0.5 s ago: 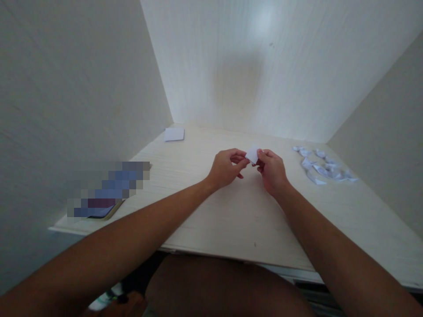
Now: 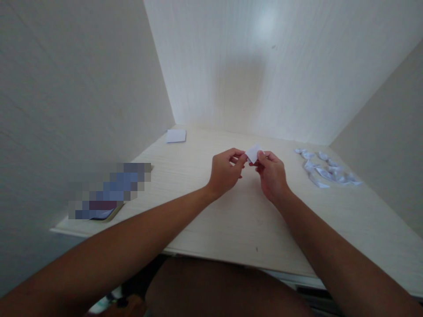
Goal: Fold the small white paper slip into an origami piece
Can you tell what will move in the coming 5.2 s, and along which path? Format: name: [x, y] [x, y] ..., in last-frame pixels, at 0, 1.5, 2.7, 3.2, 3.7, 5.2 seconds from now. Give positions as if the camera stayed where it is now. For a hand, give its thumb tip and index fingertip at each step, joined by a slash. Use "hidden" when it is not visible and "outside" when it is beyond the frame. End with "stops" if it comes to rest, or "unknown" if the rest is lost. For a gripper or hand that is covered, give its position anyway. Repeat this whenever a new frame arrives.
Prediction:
small white paper slip: [252, 154] [252, 158] [251, 159] [244, 157] stops
left hand: [248, 156]/[247, 157] [247, 161]/[245, 164] [249, 161]/[246, 160] [244, 157]/[240, 155] [243, 158]/[238, 155] [245, 152]/[245, 152]
right hand: [257, 152]/[257, 158] [256, 151]/[256, 160] [255, 154]/[255, 163] [250, 164]/[247, 151] [246, 168]/[245, 161] [249, 161]/[251, 162]

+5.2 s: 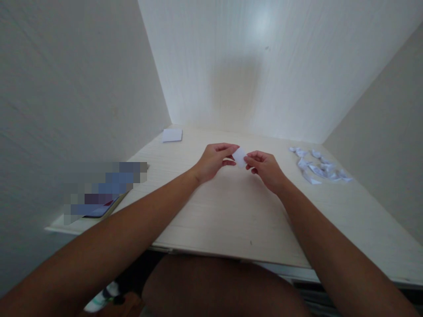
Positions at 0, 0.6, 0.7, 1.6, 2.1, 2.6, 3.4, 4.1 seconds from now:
small white paper slip: [239, 158] [237, 158] [234, 158] [238, 165] [226, 184] [226, 186] [230, 186] [229, 188]
left hand: [240, 150]/[240, 150] [241, 155]/[241, 153] [241, 157]/[239, 155] [235, 163]/[236, 160] [225, 182]/[225, 182] [221, 180]/[226, 178] [220, 184]/[227, 187] [218, 188]/[230, 186]
right hand: [244, 158]/[246, 160] [241, 156]/[243, 160] [240, 155]/[241, 159] [246, 166]/[242, 164] [234, 187]/[228, 187] [236, 192]/[230, 192] [239, 189]/[229, 190] [239, 189]/[232, 194]

